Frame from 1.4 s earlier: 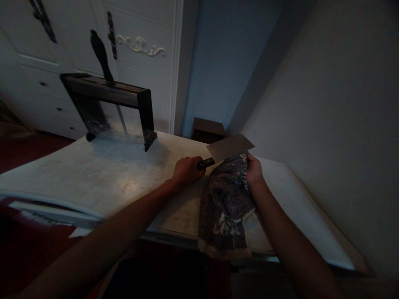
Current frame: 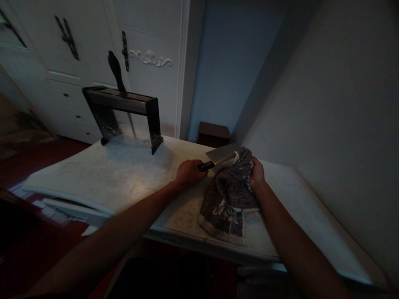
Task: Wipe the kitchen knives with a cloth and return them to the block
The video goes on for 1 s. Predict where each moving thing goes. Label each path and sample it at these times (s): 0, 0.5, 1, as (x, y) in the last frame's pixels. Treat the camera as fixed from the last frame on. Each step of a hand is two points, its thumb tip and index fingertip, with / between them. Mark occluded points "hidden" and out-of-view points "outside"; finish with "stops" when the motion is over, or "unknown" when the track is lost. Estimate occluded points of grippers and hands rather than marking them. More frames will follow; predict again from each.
left hand: (205, 171)/(202, 171) (204, 173)/(202, 171) (204, 171)/(202, 158)

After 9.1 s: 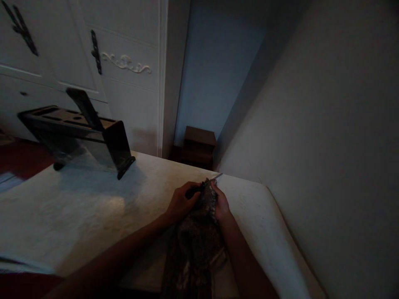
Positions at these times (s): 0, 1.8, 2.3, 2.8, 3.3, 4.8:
dark patterned cloth: (196, 245) hidden (204, 217) (200, 221) (197, 232) (199, 230)
left hand: (199, 193)/(202, 186) (191, 187)/(192, 183) (192, 185)/(190, 184) (193, 183)/(190, 188) (195, 189)/(192, 193) (192, 186)/(190, 193)

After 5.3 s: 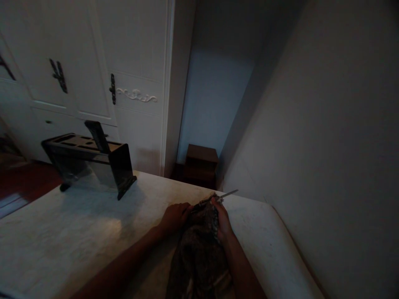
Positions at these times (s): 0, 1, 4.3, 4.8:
black-handled honing steel: (211, 201) (210, 201) (207, 202) (203, 200)
dark patterned cloth: (198, 253) (199, 244) hidden (208, 241)
left hand: (192, 206)/(190, 214) (193, 207)/(190, 214) (187, 205)/(190, 200) (184, 199)/(183, 192)

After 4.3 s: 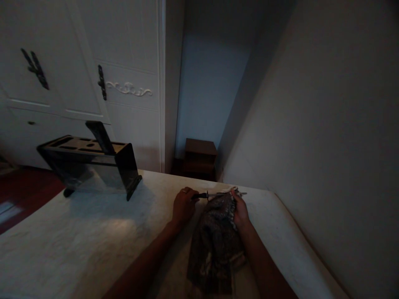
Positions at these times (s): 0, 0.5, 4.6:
black-handled honing steel: (215, 195) (212, 193) (53, 102)
dark patterned cloth: hidden (219, 231) (224, 208)
left hand: (196, 199)/(199, 194) (193, 194)/(192, 187) (38, 53)/(33, 48)

